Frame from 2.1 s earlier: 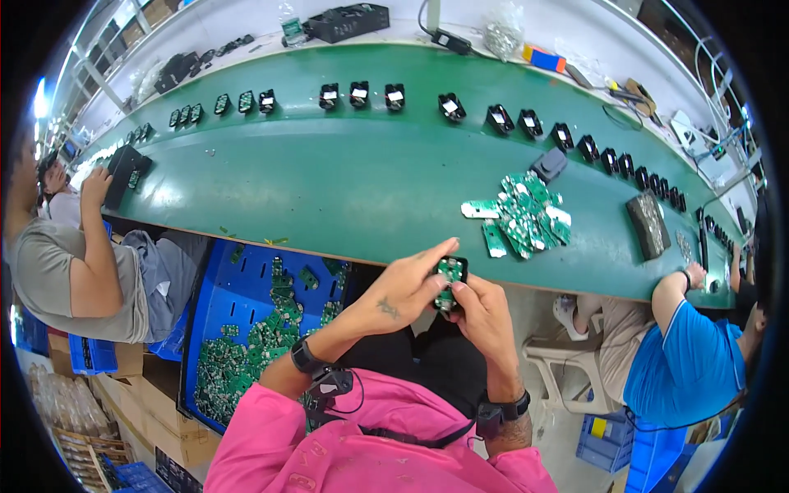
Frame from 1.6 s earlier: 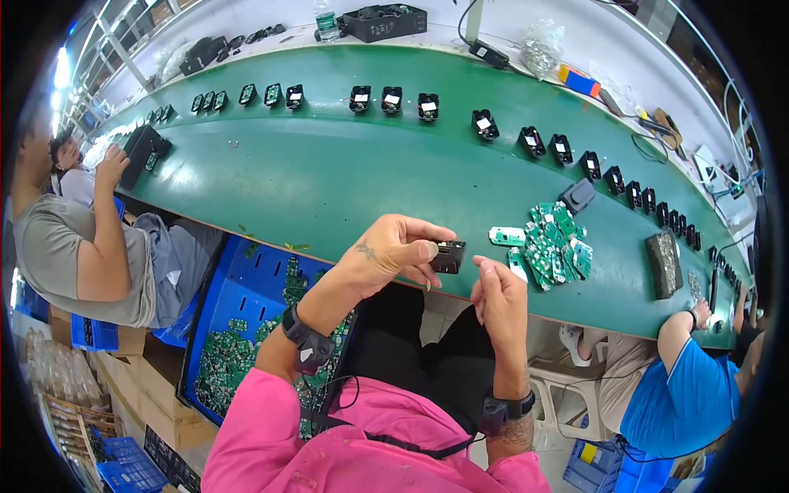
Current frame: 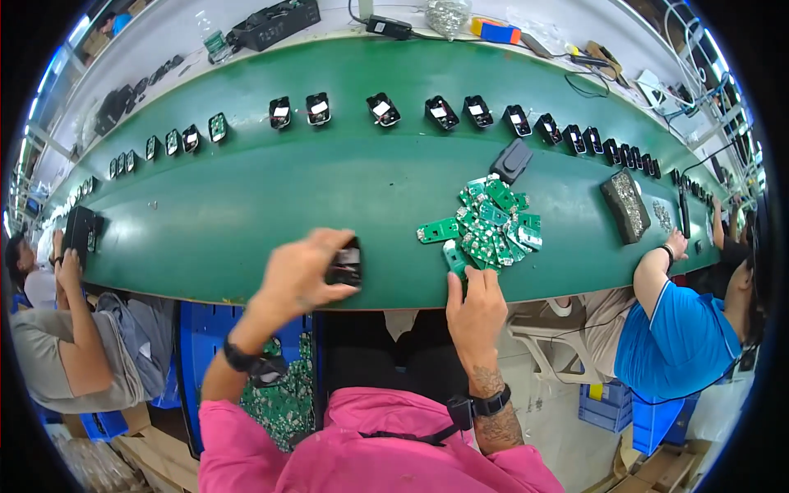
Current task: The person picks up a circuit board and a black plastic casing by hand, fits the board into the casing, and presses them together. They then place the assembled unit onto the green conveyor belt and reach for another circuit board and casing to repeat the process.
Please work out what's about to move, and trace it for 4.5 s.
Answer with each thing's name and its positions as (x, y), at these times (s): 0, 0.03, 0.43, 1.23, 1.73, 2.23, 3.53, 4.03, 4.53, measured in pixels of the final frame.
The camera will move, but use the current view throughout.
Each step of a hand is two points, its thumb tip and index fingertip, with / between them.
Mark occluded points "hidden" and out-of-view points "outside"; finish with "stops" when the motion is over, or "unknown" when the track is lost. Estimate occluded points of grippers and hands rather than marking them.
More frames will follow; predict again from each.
black plastic casing: (345, 263) (354, 269) (363, 262) (363, 262) (363, 262) (363, 262) (375, 283) (399, 321) (393, 327)
green circuit board: (455, 258) (455, 256) (407, 292) (371, 280) (364, 280) (361, 280) (383, 305) (403, 344) (396, 352)
left hand: (341, 285)/(337, 227) (352, 290)/(347, 231) (362, 295)/(351, 272) (366, 287)/(365, 276) (358, 292)/(356, 266) (349, 293)/(350, 266) (384, 313)/(371, 266) (402, 348)/(382, 300) (393, 351)/(380, 311)
right hand: (456, 277)/(470, 271) (458, 277)/(469, 272) (432, 286)/(425, 287) (391, 265)/(392, 264) (382, 267)/(385, 265) (381, 271)/(385, 268) (402, 309)/(403, 306) (427, 344)/(424, 342) (414, 351)/(416, 349)

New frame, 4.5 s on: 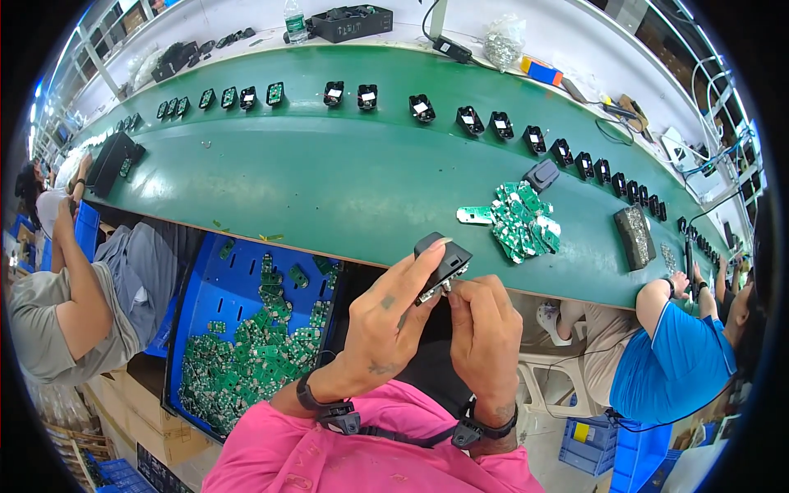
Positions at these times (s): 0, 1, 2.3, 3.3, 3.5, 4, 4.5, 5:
black plastic casing: (444, 259) (433, 260) (435, 277) (448, 282) (449, 281) (441, 279) (425, 274) (436, 284)
green circuit board: (443, 283) hidden (434, 286) (448, 293) (449, 292) (440, 279) (423, 276) (435, 286)
left hand: (433, 293)/(433, 244) (426, 298)/(438, 248) (429, 300)/(431, 250) (438, 297)/(441, 257) (434, 293)/(439, 250) (429, 291)/(438, 257) (415, 291)/(416, 250) (422, 288)/(426, 254)
right hand: (452, 298)/(456, 293) (447, 284)/(449, 288) (458, 286)/(454, 298) (467, 286)/(458, 299) (461, 290)/(454, 294) (451, 283)/(449, 288) (436, 288)/(437, 272) (443, 288)/(445, 261)

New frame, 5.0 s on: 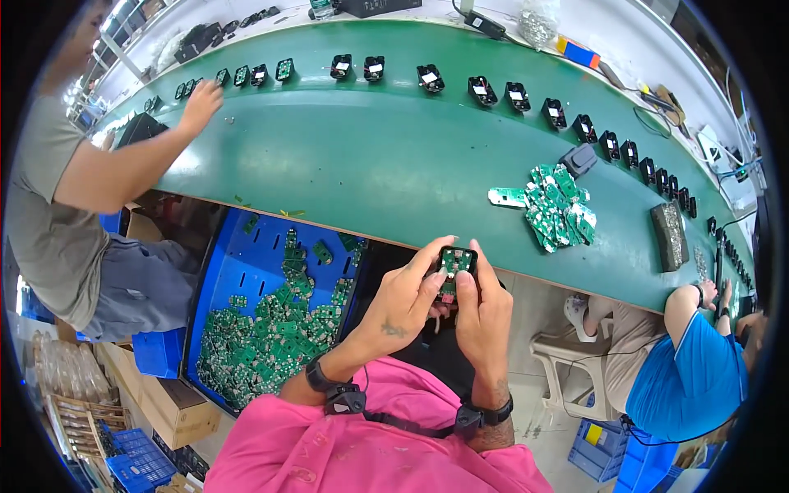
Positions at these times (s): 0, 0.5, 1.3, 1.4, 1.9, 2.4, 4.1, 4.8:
black plastic casing: (456, 269) (457, 256) (457, 274) (462, 284) (446, 268) (450, 275) (434, 249) (427, 252)
green circuit board: (455, 270) (455, 255) (455, 274) (460, 283) (446, 267) (450, 274) (436, 245) (426, 251)
left hand: (440, 272)/(447, 235) (451, 269)/(452, 232) (438, 281)/(453, 233) (440, 291)/(462, 242) (433, 262)/(454, 252) (437, 293)/(456, 234) (439, 240)/(456, 223) (432, 271)/(450, 219)
right hand: (463, 273)/(467, 244) (472, 256)/(471, 235) (463, 285)/(465, 240) (467, 291)/(468, 246) (461, 260)/(443, 263) (455, 296)/(456, 246) (453, 252)/(442, 231) (440, 256)/(437, 233)

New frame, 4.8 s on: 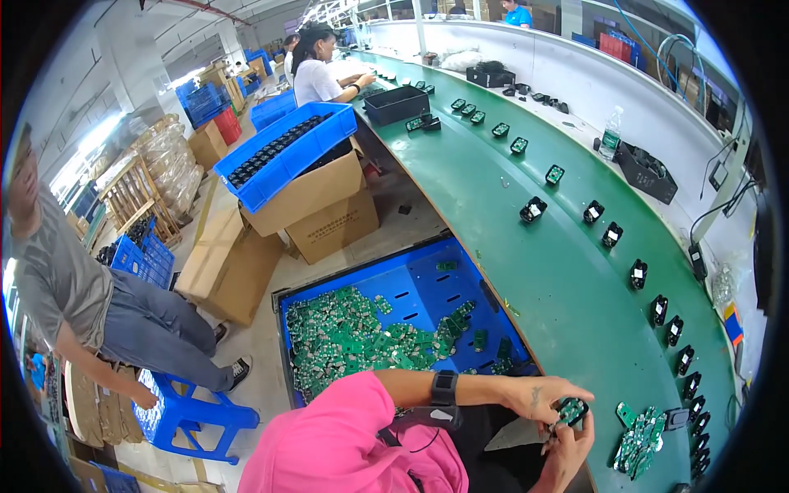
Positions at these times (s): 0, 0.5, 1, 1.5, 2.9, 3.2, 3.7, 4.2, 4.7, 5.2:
black plastic casing: (571, 413) (578, 300) (576, 191) (571, 185) stops
green circuit board: (571, 412) (579, 300) (576, 191) (571, 184) stops
black plastic casing: (593, 212) (593, 212) (593, 212) (588, 211) (565, 234) stops
black plastic casing: (637, 274) (637, 274) (637, 274) (637, 274) (637, 274) (630, 276) (604, 394) stops
green circuit board: (625, 415) (625, 415) (625, 415) (625, 415) (625, 415) (621, 414) (583, 423) (576, 408) (577, 409) (594, 404)
left hand: (554, 425)/(588, 401) (556, 315)/(577, 288) (556, 199)/(573, 183) (588, 230)/(591, 208) (621, 279)/(628, 232) (628, 291)/(622, 258) (559, 426)/(596, 369) (546, 419)/(575, 377) (549, 419)/(576, 383) (576, 419)/(602, 367)
right hand: (566, 420)/(573, 403) (571, 385)/(590, 377) (565, 387)/(576, 384) (564, 388)/(574, 385) (618, 437)/(636, 423) (616, 436)/(623, 424) (592, 433)/(596, 427) (580, 420)/(585, 413) (584, 418)/(588, 412) (609, 410)/(610, 405)

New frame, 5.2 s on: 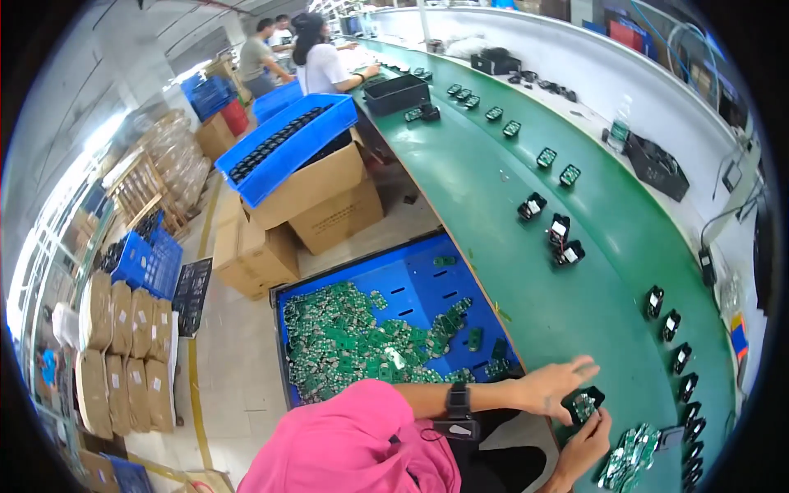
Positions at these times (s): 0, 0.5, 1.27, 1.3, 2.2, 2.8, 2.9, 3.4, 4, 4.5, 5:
black plastic casing: (588, 401) (590, 410) (578, 427) (578, 426) (565, 433) (573, 425) (576, 431) (578, 437) (577, 434) (577, 439) (578, 443)
green circuit board: (582, 407) (583, 412) (565, 425) (565, 424) (562, 434) (559, 435) (559, 440) (558, 445) (559, 441) (558, 446) (557, 449)
left hand: (561, 421)/(593, 367) (572, 430)/(600, 398) (557, 437)/(581, 413) (556, 434)/(581, 410) (550, 442)/(584, 413) (543, 442)/(574, 407) (542, 446)/(575, 413) (541, 449)/(581, 423) (539, 447)/(576, 411) (540, 452)/(580, 422) (540, 451)/(582, 433)
right hand: (597, 414)/(600, 408) (598, 420)/(601, 412) (580, 434)/(594, 425) (579, 433)/(592, 425) (559, 441)/(565, 437) (557, 451)/(561, 452) (555, 457)/(559, 457) (554, 457)/(559, 454) (559, 455)/(561, 455) (556, 457)/(561, 456) (554, 459)/(559, 456)

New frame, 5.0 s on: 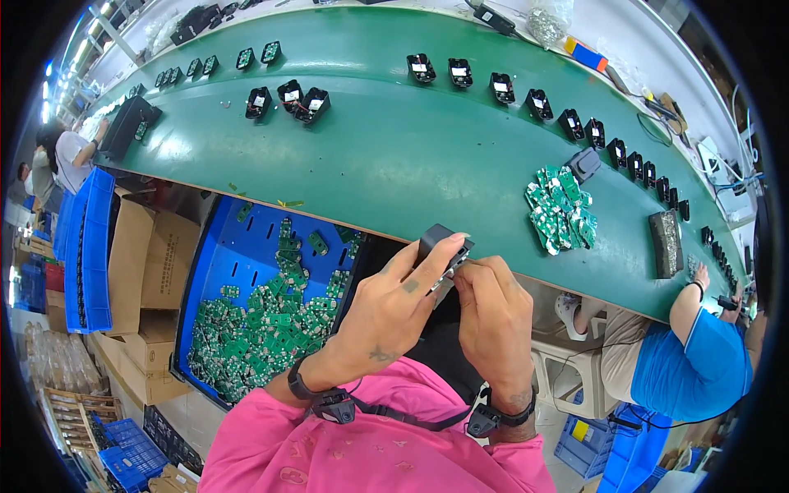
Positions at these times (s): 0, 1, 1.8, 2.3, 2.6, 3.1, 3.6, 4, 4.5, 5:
black plastic casing: (445, 249) (441, 255) (448, 260) (449, 264) (447, 264) (453, 272) (458, 279) (456, 265) (482, 284) (472, 281)
green circuit board: (449, 270) (450, 264) (456, 290) (450, 277) (447, 269) (451, 273) (456, 280) (456, 265) (481, 284) (471, 281)
left hand: (436, 286)/(455, 234) (440, 282)/(445, 225) (436, 286)/(443, 235) (436, 284)/(441, 237) (434, 280)/(439, 238) (439, 285)/(447, 238) (441, 292)/(454, 244) (448, 256)/(454, 238) (465, 287)/(479, 258) (457, 273)/(462, 243)
right hand: (461, 280)/(461, 273) (464, 269)/(470, 266) (467, 289)/(463, 298) (463, 275)/(463, 282) (462, 273)/(467, 270) (463, 278)/(469, 243) (466, 283)/(469, 245) (462, 281)/(476, 239) (456, 306)/(460, 271) (478, 272)/(473, 250)

